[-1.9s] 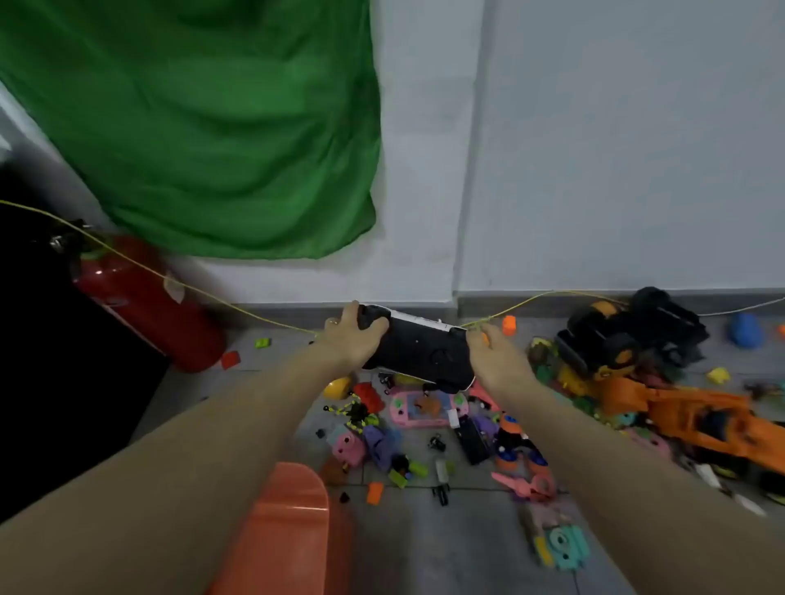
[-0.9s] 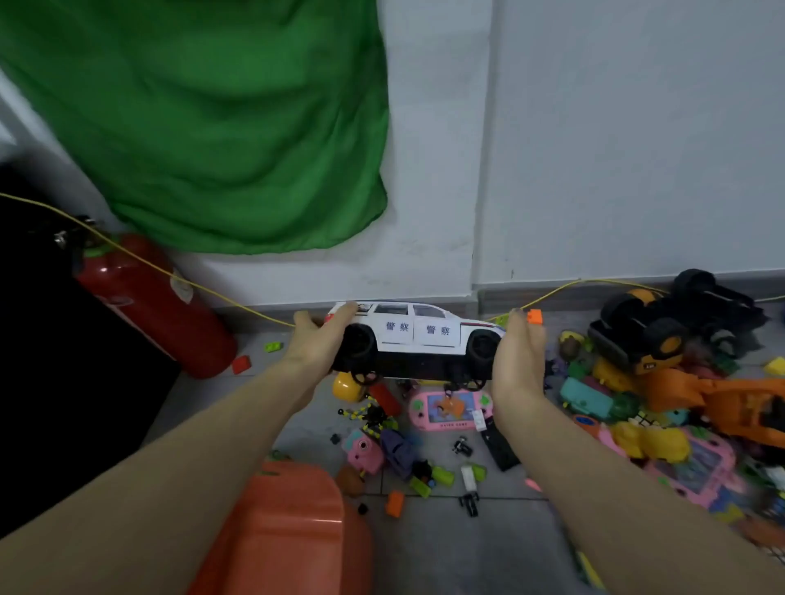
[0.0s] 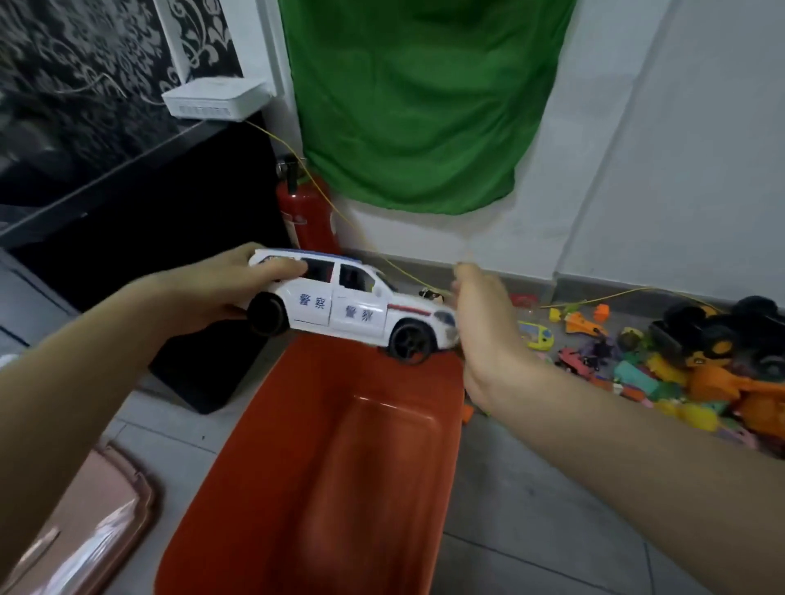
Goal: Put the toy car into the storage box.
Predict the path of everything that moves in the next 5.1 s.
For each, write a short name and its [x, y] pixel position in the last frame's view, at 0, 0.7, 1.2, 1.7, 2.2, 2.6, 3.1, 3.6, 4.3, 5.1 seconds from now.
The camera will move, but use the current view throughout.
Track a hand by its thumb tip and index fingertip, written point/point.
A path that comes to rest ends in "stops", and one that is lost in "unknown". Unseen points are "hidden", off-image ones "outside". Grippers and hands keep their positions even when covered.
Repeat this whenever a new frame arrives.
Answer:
white toy police car: [350, 307] [293, 490] [293, 503] [308, 487] [382, 474] stops
orange storage box: [337, 478] [337, 478] [337, 478] [356, 492] [421, 470] [444, 453] stops
black and yellow toy truck: [724, 337] [724, 337] [724, 337] [724, 337] [724, 337] [724, 337] [724, 337] [722, 333] [573, 261] [499, 302]
left hand: [312, 274]/[312, 286] [335, 440]/[328, 428] [299, 363]/[281, 339] [301, 360]/[301, 349] [367, 351]/[343, 334] [528, 296]/[524, 257] [650, 363]/[645, 329] [646, 359]/[640, 319] [563, 213]/[578, 254] [498, 271]/[476, 250]
right hand: [460, 271]/[446, 290] [376, 436]/[337, 463] [353, 430]/[321, 469] [357, 412]/[339, 433] [427, 397]/[411, 417] [547, 311]/[537, 314] [731, 346]/[736, 329] [724, 314]/[716, 333] [618, 263]/[611, 285] [538, 257]/[490, 286]

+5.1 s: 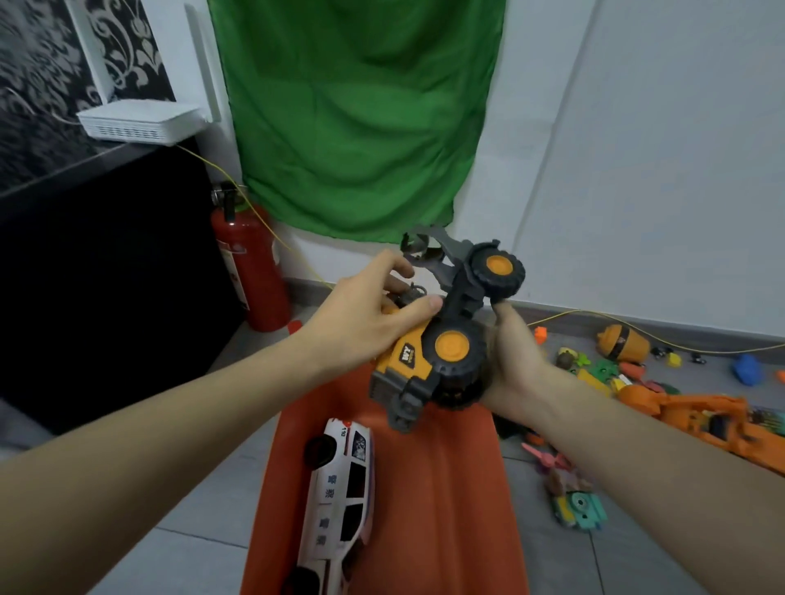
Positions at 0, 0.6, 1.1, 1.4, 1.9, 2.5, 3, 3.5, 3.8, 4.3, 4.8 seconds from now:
black and yellow toy truck: [444, 329] [414, 348] [447, 407] [433, 472] [435, 549] [437, 536] stops
orange toy excavator: [711, 423] [711, 423] [711, 423] [711, 423] [711, 423] [711, 423] [711, 423] [737, 433] [727, 388] [528, 277] [401, 301]
left hand: [441, 298]/[419, 278] [436, 356]/[414, 310] [403, 449]/[436, 364] [386, 482]/[435, 404] [410, 522]/[401, 498] [412, 429]/[400, 448] [610, 419]/[598, 390] [602, 417]/[589, 377] [622, 389]/[595, 361] [496, 242]/[513, 275] [374, 247]/[402, 271]
right hand: [478, 284]/[435, 313] [484, 324]/[438, 330] [490, 324]/[446, 354] [438, 359]/[410, 415] [420, 427]/[421, 449] [461, 350]/[448, 361] [667, 403]/[672, 386] [677, 377]/[666, 380] [716, 341]/[718, 353] [548, 230]/[563, 258] [449, 269]/[439, 321]

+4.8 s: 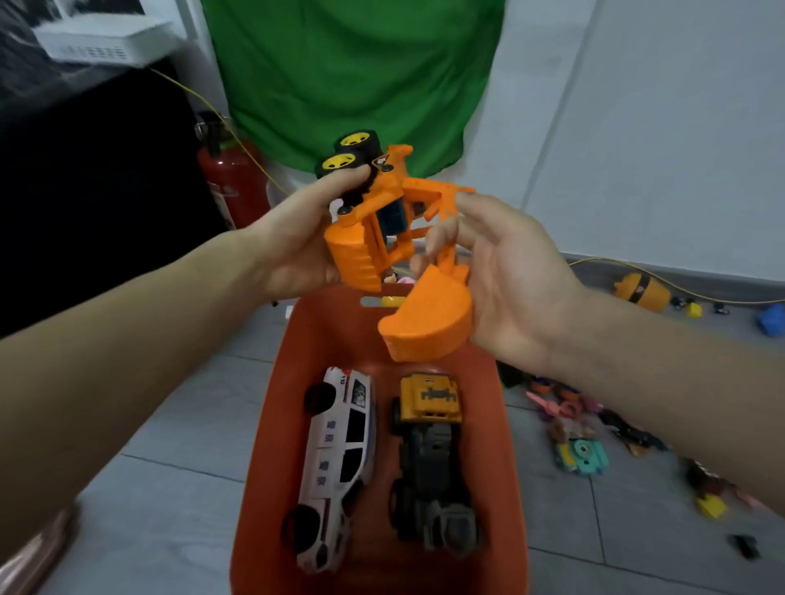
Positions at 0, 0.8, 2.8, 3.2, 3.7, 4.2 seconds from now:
orange toy excavator: [395, 239] [383, 364] [370, 415] [374, 424] [385, 467] [386, 471]
left hand: [365, 178]/[398, 207] [410, 377]/[400, 287] [386, 372]/[365, 363] [387, 410]/[368, 385] [386, 480]/[375, 456] [396, 497]/[351, 466]
right hand: [449, 198]/[434, 257] [477, 295]/[441, 316] [457, 356]/[436, 396] [430, 368]/[414, 400] [412, 398]/[392, 439] [405, 390]/[398, 423]

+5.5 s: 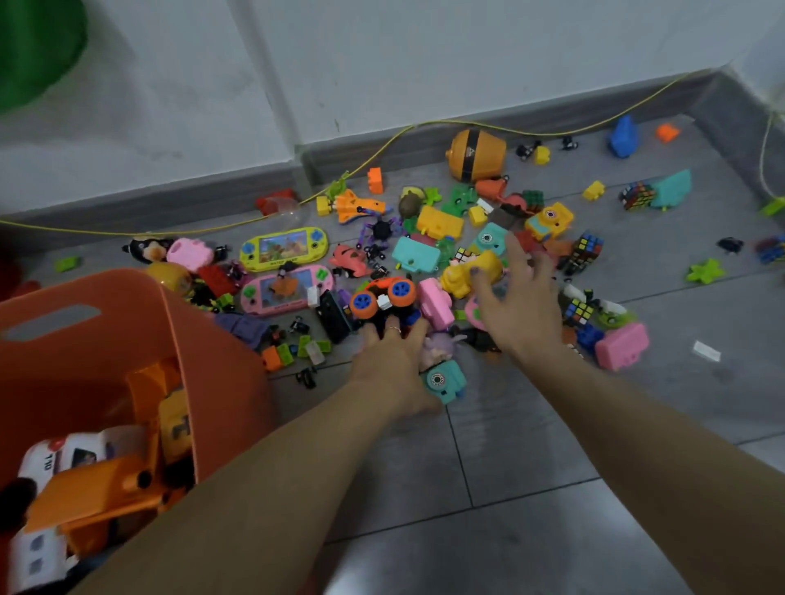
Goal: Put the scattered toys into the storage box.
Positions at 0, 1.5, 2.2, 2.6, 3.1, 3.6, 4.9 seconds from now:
yellow doll and pink water game: [476, 285] [497, 316] [285, 110] [109, 374] [148, 383] stops
teal toy camera and purple figure: [442, 372] [466, 396] [166, 206] [11, 454] outside stops
puzzle cube and pink toy camera: [617, 347] [617, 347] [617, 347] [617, 347] [617, 347] [617, 347] [558, 371]
left hand: [439, 407]/[423, 324] [459, 419]/[468, 362] [193, 270]/[199, 237] outside/[5, 444] [180, 294]/[194, 275] [475, 414]/[481, 325] [495, 383]/[501, 329]
right hand: [478, 269]/[507, 238] [484, 271]/[513, 284] outside/[226, 49] outside [365, 257]/[378, 246] [575, 368]/[605, 329] [557, 391]/[572, 347]

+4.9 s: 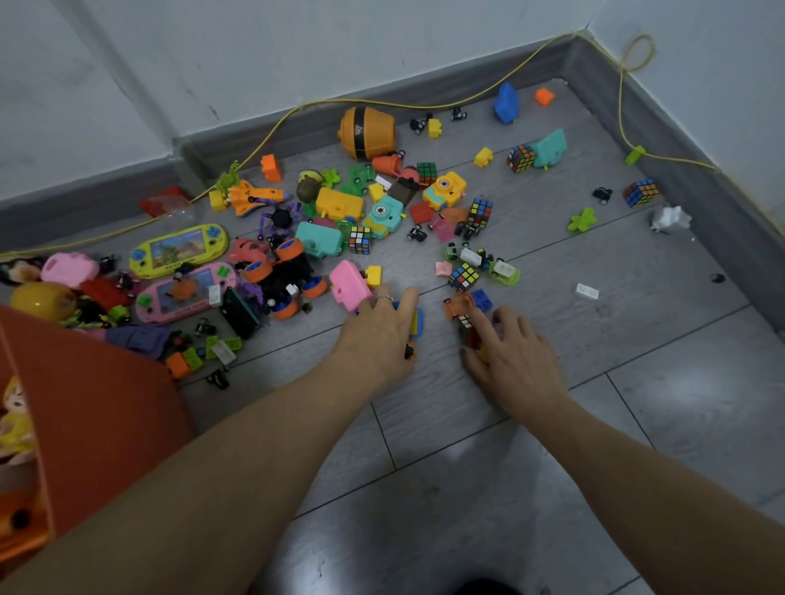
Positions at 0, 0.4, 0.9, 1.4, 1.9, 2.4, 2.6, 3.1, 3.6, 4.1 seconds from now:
blue toy camera and black figure: [412, 331] [402, 332] [370, 301] outside outside outside outside stops
puzzle cube and pink toy camera: [470, 331] [469, 331] [456, 279] [49, 110] [24, 446] stops
pink toy camera with small blocks: [351, 285] [351, 285] [351, 285] [351, 285] [351, 285] [351, 285] [351, 285] [351, 285] [369, 280] [378, 309]
left hand: [407, 352]/[406, 300] [401, 354]/[386, 306] [392, 328]/[347, 283] outside outside [327, 347]/[310, 294] [388, 375]/[378, 321] [374, 325]/[354, 257] [387, 300]/[376, 256] [388, 309]/[386, 281]
right hand: [464, 349]/[474, 307] [462, 343]/[470, 315] [437, 287]/[452, 275] outside outside [456, 321]/[479, 308] [502, 372]/[525, 368] [485, 318]/[496, 298] [433, 299]/[453, 253] [435, 295]/[444, 264]

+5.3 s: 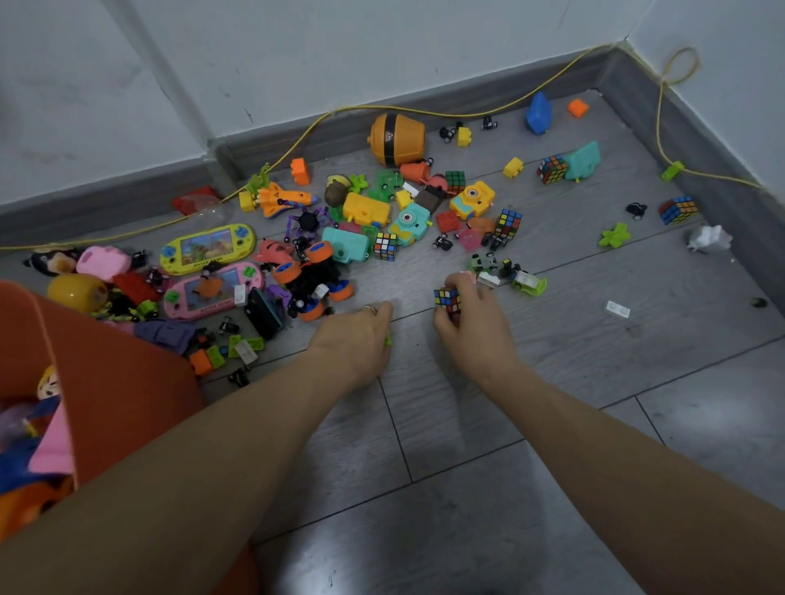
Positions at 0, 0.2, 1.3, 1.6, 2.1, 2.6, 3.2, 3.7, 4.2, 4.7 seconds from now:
pink toy camera with small blocks: [383, 337] [388, 337] outside outside outside outside outside hidden hidden hidden
mini puzzle cube with small toy pieces: [449, 299] [451, 283] outside hidden hidden hidden hidden hidden hidden hidden
stunt car with orange and blue wheels: [314, 281] [314, 281] [314, 281] [314, 281] [314, 281] [318, 271] [335, 325] [308, 283] [267, 270] [248, 248]
bunch of small green, white and black blocks: [509, 276] [509, 276] [509, 276] [509, 276] [509, 276] [441, 277] [401, 324] [385, 335] [340, 350] [346, 342]
left hand: [389, 335]/[385, 305] [391, 337]/[392, 306] outside [218, 276]/[213, 262] [319, 358]/[269, 293] [350, 289]/[284, 241] [333, 328]/[312, 326] [305, 287]/[288, 275] [257, 269]/[220, 245] [242, 252]/[227, 245]
right hand: [439, 305]/[444, 284] [434, 285]/[443, 274] outside [338, 274]/[348, 244] [476, 297]/[519, 255] [419, 284]/[443, 256] [391, 345]/[398, 324] [378, 344]/[378, 325] [321, 363]/[323, 329] [334, 354]/[334, 340]

